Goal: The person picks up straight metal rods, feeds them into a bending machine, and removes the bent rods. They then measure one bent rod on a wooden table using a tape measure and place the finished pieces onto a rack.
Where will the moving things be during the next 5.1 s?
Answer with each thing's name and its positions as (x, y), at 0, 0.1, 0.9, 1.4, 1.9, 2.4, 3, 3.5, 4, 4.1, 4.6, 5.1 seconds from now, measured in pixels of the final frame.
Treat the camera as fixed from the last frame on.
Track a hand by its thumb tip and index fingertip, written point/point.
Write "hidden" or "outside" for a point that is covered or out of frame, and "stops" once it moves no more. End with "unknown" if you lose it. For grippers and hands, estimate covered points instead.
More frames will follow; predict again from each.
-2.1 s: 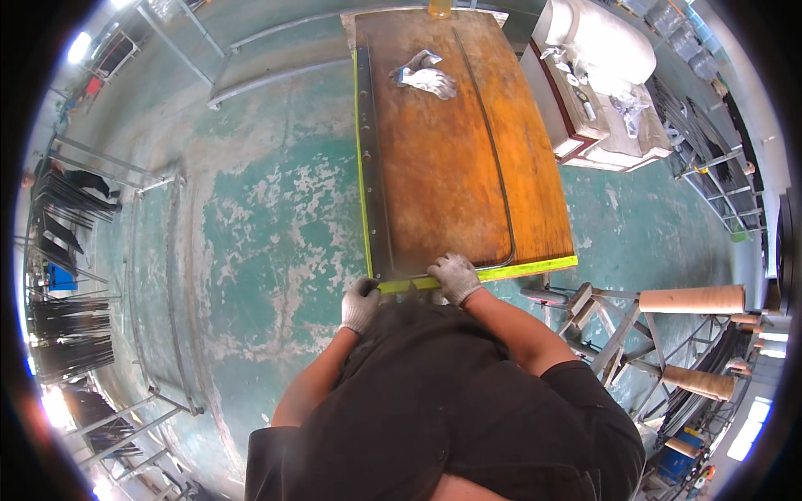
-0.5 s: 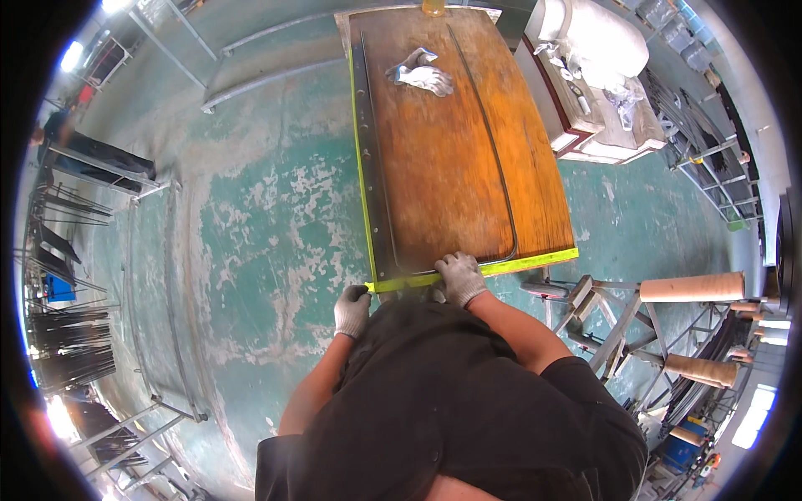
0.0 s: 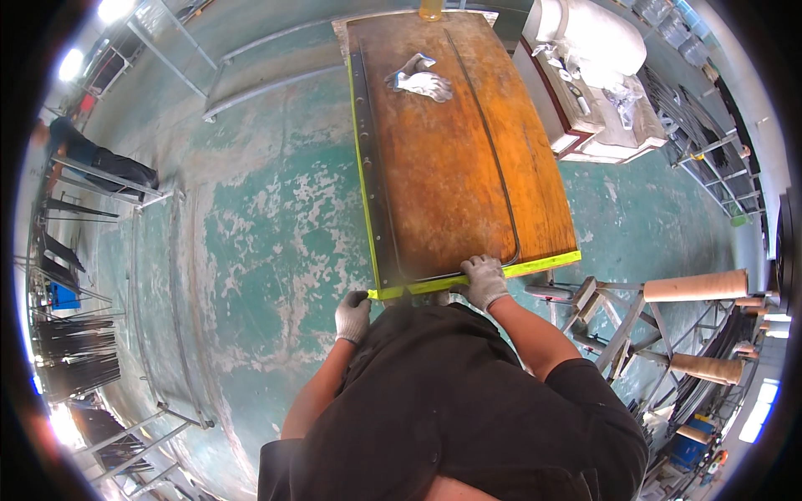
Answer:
U-shaped bent metal rod: (456, 273) (457, 272) (458, 272) (458, 273) (462, 273) (462, 272) (458, 273) (460, 274) (456, 272) (456, 273) (453, 275) (464, 238)
left hand: (366, 300)/(366, 294) (367, 298)/(368, 293) (375, 298)/(375, 291) (398, 299)/(398, 292) (438, 283)/(435, 281) (442, 287)/(437, 282) (439, 287)/(435, 282) (441, 287)/(438, 282) (435, 285)/(433, 278) (434, 283)/(433, 276) (434, 290)/(430, 279) (389, 236)/(394, 221)
right hand: (457, 288)/(466, 270) (463, 287)/(474, 268) (476, 286)/(486, 267) (483, 285)/(488, 270) (482, 288)/(490, 273) (483, 286)/(491, 272) (473, 282)/(475, 275) (470, 289)/(476, 277) (472, 280)/(474, 268) (470, 282)/(473, 266) (466, 281)/(472, 273) (510, 237)/(521, 232)

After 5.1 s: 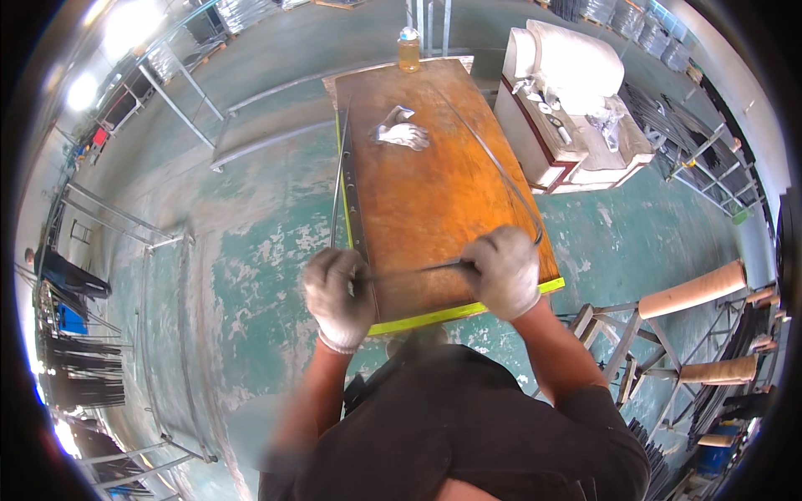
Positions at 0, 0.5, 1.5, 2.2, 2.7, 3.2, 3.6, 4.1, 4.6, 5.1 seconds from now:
U-shaped bent metal rod: (420, 269) (434, 150) (428, 144) (442, 191) (456, 315) (388, 369) (272, 440) (219, 474) outside outside
left hand: (356, 271)/(355, 257) (361, 296)/(351, 284) (368, 307)/(367, 297) (357, 297)/(364, 289) (390, 290)/(392, 271) (332, 382)/(314, 354) (255, 470)/(237, 454) outside/(229, 496) outside outside
right hand: (467, 266)/(474, 260) (493, 150)/(513, 135) (498, 144)/(520, 129) (507, 186)/(518, 175) (472, 322)/(481, 313) (412, 346)/(411, 334) (272, 392)/(268, 398) (203, 447)/(195, 444) (175, 487)/(168, 483) outside/(143, 495)

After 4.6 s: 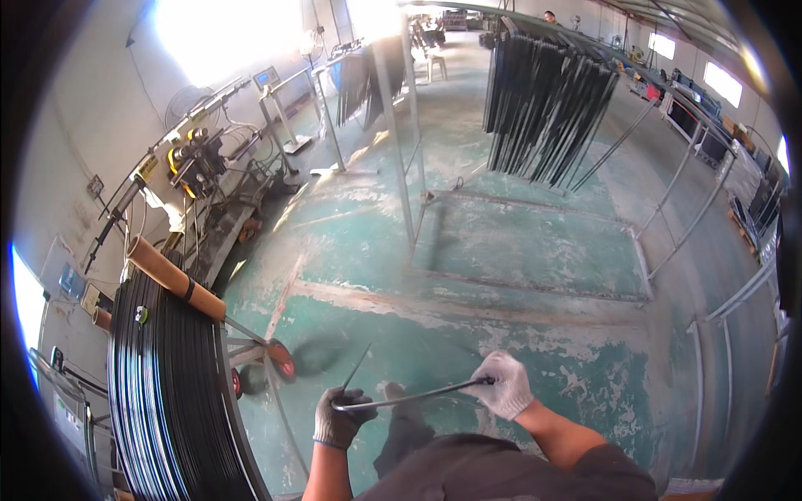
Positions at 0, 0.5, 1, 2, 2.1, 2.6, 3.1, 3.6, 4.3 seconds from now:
U-shaped bent metal rod: (420, 396) (334, 254) (299, 200) (287, 180) (289, 179) (303, 166) (315, 133) (313, 92) (327, 72)
left hand: (336, 387)/(356, 391) (274, 269)/(287, 270) (260, 232)/(266, 232) (251, 208)/(257, 209) (252, 207)/(258, 207) (270, 186)/(275, 188) (277, 151)/(284, 153) (286, 156)/(290, 157) (283, 151)/(285, 151)
right hand: (467, 387)/(480, 380) (378, 220)/(394, 202) (334, 158)/(328, 161) (306, 146)/(307, 150) (305, 147)/(307, 151) (284, 156)/(285, 161) (300, 122)/(299, 127) (305, 91)/(304, 96) (322, 69)/(321, 71)

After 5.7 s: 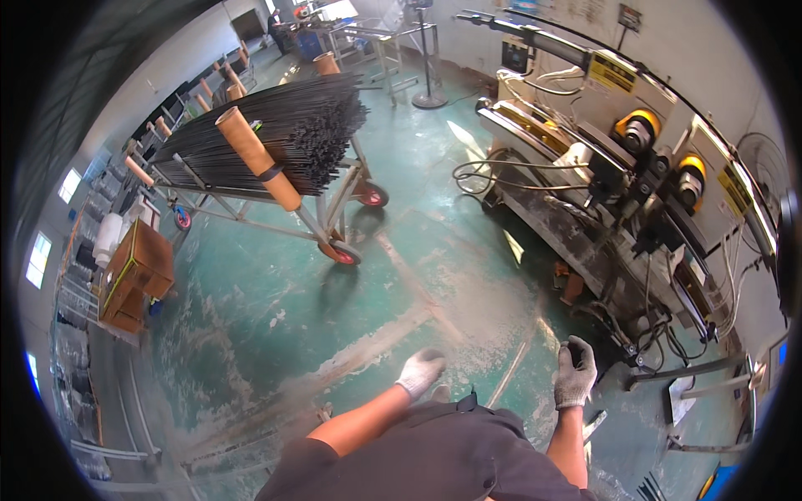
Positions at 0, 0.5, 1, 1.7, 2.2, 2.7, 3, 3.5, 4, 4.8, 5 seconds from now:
bundle of straight black metal rods: hidden hidden hidden hidden hidden hidden (315, 89) (343, 118) (366, 113) (406, 112) (403, 111)
left hand: (446, 362)/(446, 360) (390, 264)/(391, 264) (325, 143)/(325, 139) (292, 126)/(291, 123) (290, 127)/(288, 125) (289, 126)/(288, 123) (289, 124)/(287, 122) (348, 126)/(354, 125) (351, 109)/(363, 109) (396, 109)/(400, 117) (391, 109)/(392, 115)
right hand: (565, 351)/(570, 342) (495, 249)/(498, 242) (397, 106)/(410, 97) (335, 87)/(344, 83) (335, 85)/(339, 85) (313, 83)/(315, 89) (318, 94)/(327, 93) (424, 120)/(433, 119) (491, 156)/(502, 155) (528, 147)/(537, 150) (511, 138)/(522, 141)

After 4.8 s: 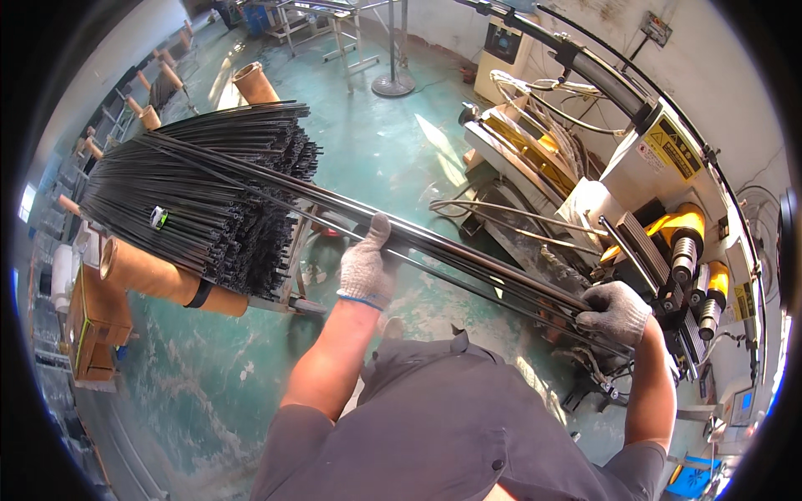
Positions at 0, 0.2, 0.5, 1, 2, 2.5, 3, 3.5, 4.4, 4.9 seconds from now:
bundle of straight black metal rods: (395, 225) (390, 224) (388, 226) (339, 198) (337, 180) (340, 187) (340, 188) (374, 198) (612, 321) (633, 257)
single straight black metal rod: (401, 258) (396, 258) (392, 257) (337, 237) (264, 225) (205, 201) (184, 202) (168, 195) hidden hidden
left hand: (377, 216)/(382, 222) (366, 211)/(368, 215) (362, 212)/(363, 213) (330, 201)/(335, 202) (293, 204)/(304, 208) (198, 176)/(209, 177) (184, 184)/(184, 183) (290, 179)/(295, 173) (425, 173)/(434, 176) (583, 208)/(581, 204)
right hand: (582, 321)/(588, 314) (565, 309)/(574, 303) (558, 304)/(562, 297) (539, 301)/(541, 291) (556, 277)/(569, 268) (565, 290)/(581, 282) (569, 295)/(585, 287) (599, 300)/(605, 289) (689, 391)/(693, 384) (657, 277)/(657, 277)

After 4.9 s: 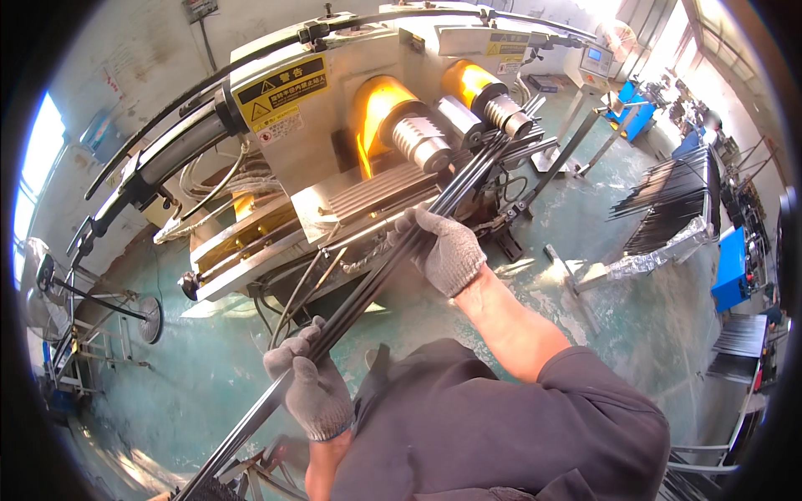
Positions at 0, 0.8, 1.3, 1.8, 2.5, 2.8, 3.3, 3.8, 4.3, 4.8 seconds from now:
bundle of straight black metal rods: (380, 273) (414, 218) (416, 200) (412, 185) (415, 186) (389, 193) (353, 211) (303, 262) (283, 265) (333, 249)
left hand: (295, 367)/(290, 352) (215, 335)/(223, 327) (197, 299)/(209, 289) (234, 265)/(247, 258) (224, 269)/(229, 259) (249, 252)/(256, 245) (213, 287)/(229, 268) (128, 360)/(136, 351) (129, 350)/(134, 340) (123, 355)/(129, 341)
right hand: (423, 211)/(422, 211) (402, 210)/(405, 208) (494, 160)/(491, 165) (466, 150)/(458, 150) (468, 150)/(457, 157) (485, 157)/(474, 160) (499, 231)/(494, 233) (453, 308)/(453, 317) (438, 296)/(439, 302) (435, 319)/(441, 328)

